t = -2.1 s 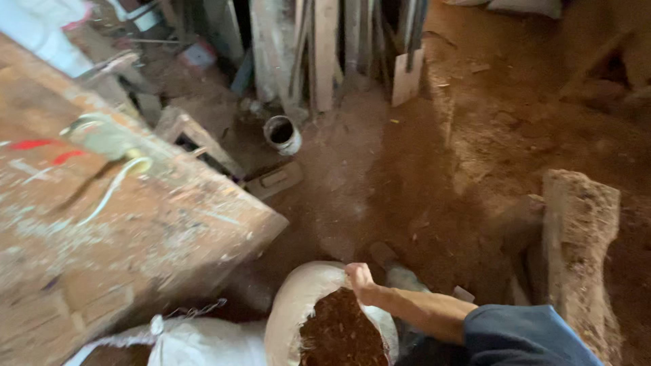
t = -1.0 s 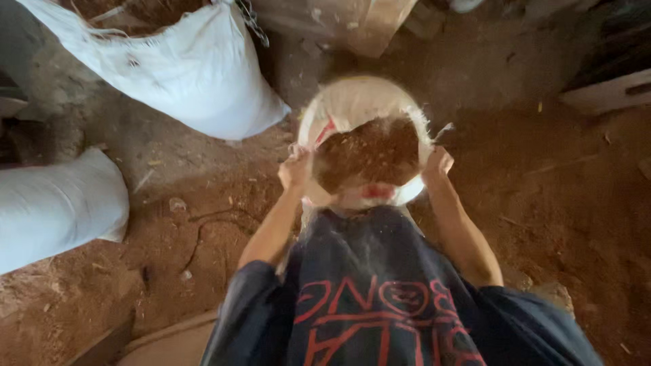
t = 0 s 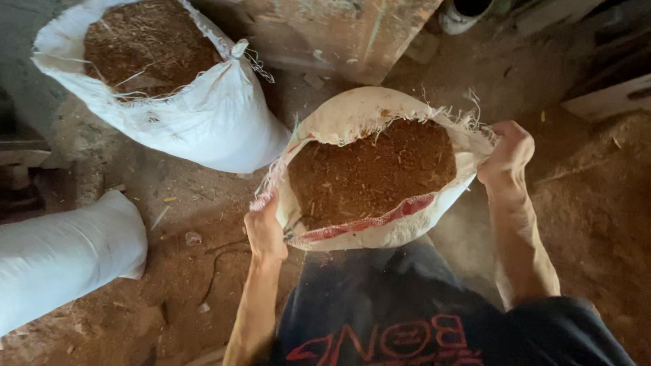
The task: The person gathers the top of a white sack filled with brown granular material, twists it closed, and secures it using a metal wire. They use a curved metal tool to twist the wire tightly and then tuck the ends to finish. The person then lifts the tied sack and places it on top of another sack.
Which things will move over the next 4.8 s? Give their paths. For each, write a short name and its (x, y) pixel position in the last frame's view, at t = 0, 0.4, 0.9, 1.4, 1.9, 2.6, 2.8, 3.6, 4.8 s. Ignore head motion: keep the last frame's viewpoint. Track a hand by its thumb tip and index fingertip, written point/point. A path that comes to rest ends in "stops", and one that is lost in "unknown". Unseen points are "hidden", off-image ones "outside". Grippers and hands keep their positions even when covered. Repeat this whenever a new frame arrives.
white woven sack with red-striped rim: (371, 170) (353, 153) (367, 132) (348, 134) (331, 151) (355, 144) (368, 140) (359, 166) (343, 187)
black tie strip: hidden hidden (290, 181) (290, 181) (272, 203) (314, 173) (324, 179) hidden hidden
left hand: (276, 196)/(286, 212) (288, 182)/(287, 194) (312, 132)/(296, 89) (304, 107)/(261, 69) (261, 175)/(258, 176) (285, 70)/(279, 72) (311, 80)/(291, 60) (311, 193)/(294, 185) (293, 237)/(286, 240)
right hand: (497, 127)/(494, 130) (423, 142)/(436, 144) (421, 171)/(431, 167) (404, 188)/(441, 172) (411, 122)/(410, 128) (451, 197)/(459, 186) (439, 193)/(462, 187) (412, 151)/(428, 141) (397, 223)/(392, 225)

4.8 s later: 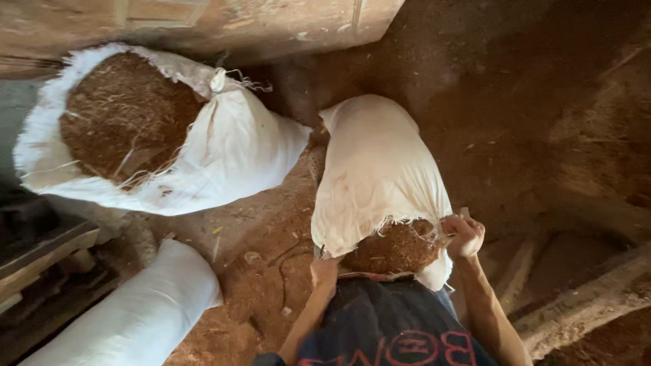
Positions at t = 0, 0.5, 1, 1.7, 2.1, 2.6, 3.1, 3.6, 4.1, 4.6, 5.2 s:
white woven sack with red-striped rim: (378, 188) (383, 203) (382, 175) (378, 173) (401, 196) (398, 144) (388, 168) (388, 162) (401, 153) (418, 164) (426, 137)
black tie strip: hidden hidden hidden (353, 222) (389, 248) (377, 201) (379, 225) (390, 216) (398, 209) (460, 278) (523, 217)
left hand: (339, 252)/(332, 256) (341, 258)/(327, 258) (327, 152)/(329, 142) (278, 117)/(286, 120) (258, 97)/(257, 114) (288, 105)/(294, 112) (282, 131)/(288, 137) (290, 149)/(295, 152) (307, 134)/(311, 137) (315, 132)/(316, 139) (383, 111)/(386, 57)
right hand: (452, 217)/(446, 220) (465, 204)/(460, 212) (441, 243)/(450, 237) (476, 221)/(474, 229) (582, 236)/(573, 250) (485, 169)/(479, 178) (509, 178)/(511, 186) (491, 153)/(486, 159) (399, 218)/(389, 220) (485, 272)/(474, 268) (467, 189)/(453, 184)

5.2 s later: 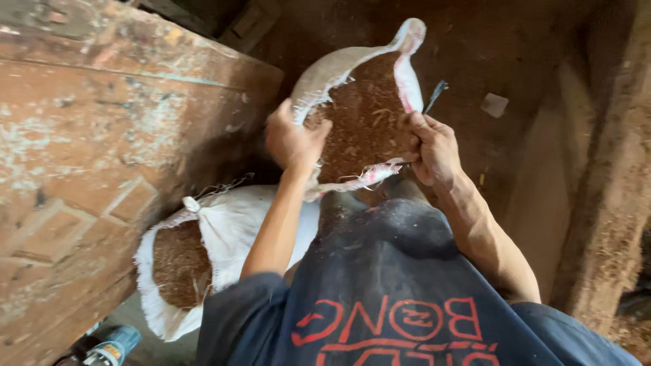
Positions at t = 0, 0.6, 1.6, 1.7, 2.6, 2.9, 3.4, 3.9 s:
white woven sack with red-striped rim: (356, 114) (371, 113) (364, 116) (364, 117) (368, 112) (372, 117) (369, 112) (368, 112)
black tie strip: (429, 104) (355, 104) hidden hidden hidden hidden hidden hidden
left hand: (325, 127)/(287, 105) (326, 97)/(328, 96) (308, 114)/(310, 116) (308, 116)/(308, 118) (314, 115)/(313, 123) (326, 118)/(331, 123) (338, 133)/(332, 123) (345, 138)/(339, 129)
right hand: (417, 111)/(404, 120) (347, 107)/(343, 115) (347, 104)/(344, 109) (346, 104)/(343, 109) (336, 116)/(337, 118) (341, 108)/(337, 108) (343, 115)/(335, 118) (341, 114)/(332, 122)

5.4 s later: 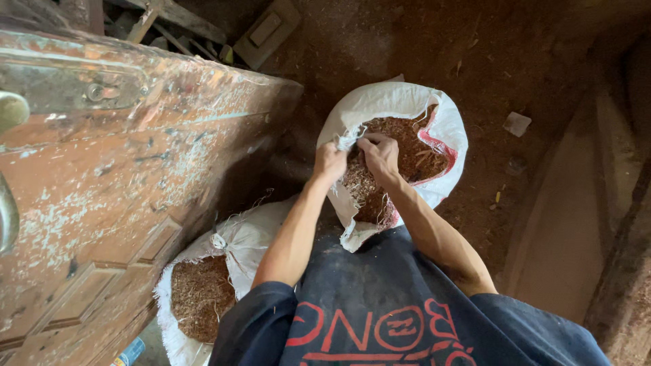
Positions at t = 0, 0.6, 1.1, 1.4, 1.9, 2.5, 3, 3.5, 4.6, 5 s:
white woven sack with red-striped rim: (393, 153) (395, 148) (395, 148) (397, 147) (396, 151) (411, 157) (442, 152) (446, 155) (427, 156) (432, 153)
black tie strip: hidden hidden (351, 142) (347, 140) (338, 137) (378, 140) (460, 160) (427, 124) (450, 188) (445, 181)
left hand: (345, 148)/(351, 148) (364, 167)/(364, 160) (361, 158)/(353, 156) (348, 134)/(335, 131) (345, 140)/(332, 131) (389, 180)/(370, 145) (454, 191)/(425, 161) (436, 162)/(420, 144) (427, 166)/(410, 140) (426, 162)/(414, 155)
right hand: (363, 142)/(360, 140) (369, 140)/(355, 144) (365, 138)/(357, 147) (364, 145)/(355, 142) (391, 139)/(392, 134) (382, 147)/(379, 153) (473, 159)/(466, 172) (432, 124)/(427, 136) (488, 205)/(487, 217) (478, 196)/(475, 205)

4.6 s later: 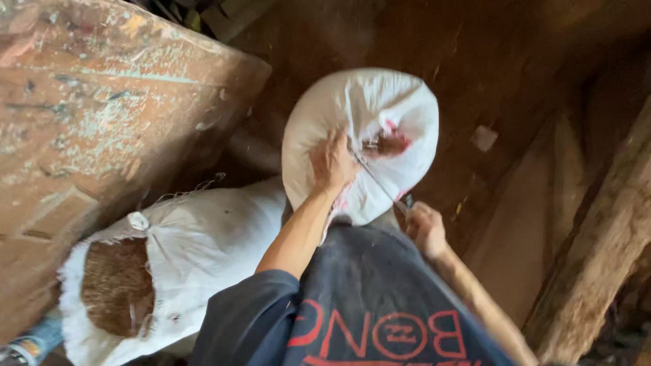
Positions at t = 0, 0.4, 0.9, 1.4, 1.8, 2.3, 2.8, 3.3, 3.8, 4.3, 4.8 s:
black tie strip: (378, 181) (380, 175) (385, 181) (382, 184) (365, 168) (377, 177) (369, 168) (369, 182) (362, 184) (360, 144) (354, 159)
left hand: (361, 157)/(347, 127) (361, 152)/(348, 143) (363, 156)/(347, 135) (362, 159)/(349, 135) (357, 154)/(345, 136) (373, 169)/(367, 152) (373, 156)/(367, 147) (358, 158)/(345, 146) (358, 153)/(344, 140) (347, 157)/(337, 150) (347, 162)/(340, 150)
right hand: (412, 202)/(409, 214) (407, 193)/(402, 201) (412, 201)/(403, 205) (409, 190)/(403, 189) (370, 155)/(375, 152) (383, 182)/(386, 183) (372, 169)/(375, 167) (387, 186)/(388, 185) (378, 182)/(378, 181) (353, 159)/(358, 153) (354, 152)/(349, 155)

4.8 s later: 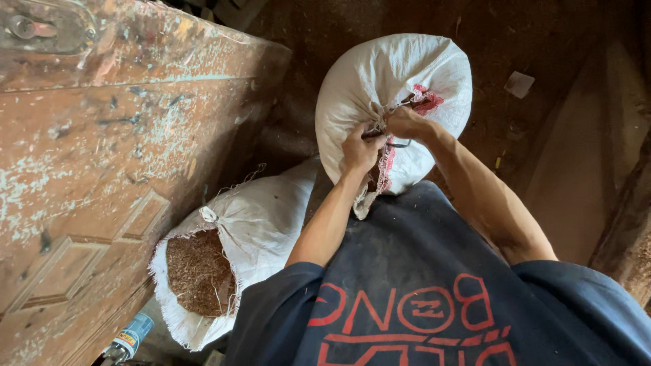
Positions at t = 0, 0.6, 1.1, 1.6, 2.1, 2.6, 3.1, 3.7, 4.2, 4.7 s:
white woven sack with red-striped rim: (393, 110) (394, 108) (395, 106) (390, 107) (397, 115) (398, 121) (360, 112) (365, 83) stops
black tie strip: (391, 130) (396, 138) (395, 118) (400, 112) (424, 126) (425, 132) (407, 131) (390, 70) stops
left hand: (383, 135)/(374, 125) (386, 129)/(382, 129) (386, 125)/(388, 129) (388, 123)/(385, 124) (419, 133)/(385, 108) (406, 134)/(394, 111) (394, 131)/(369, 112) (462, 174)/(458, 160) (482, 176)/(470, 173) (635, 241)/(614, 228)
right hand: (388, 125)/(384, 129) (391, 118)/(387, 128) (399, 124)/(396, 116) (405, 122)/(399, 123) (454, 123)/(441, 129) (442, 129)/(436, 145) (467, 133)/(453, 138) (538, 227)/(526, 226) outside outside

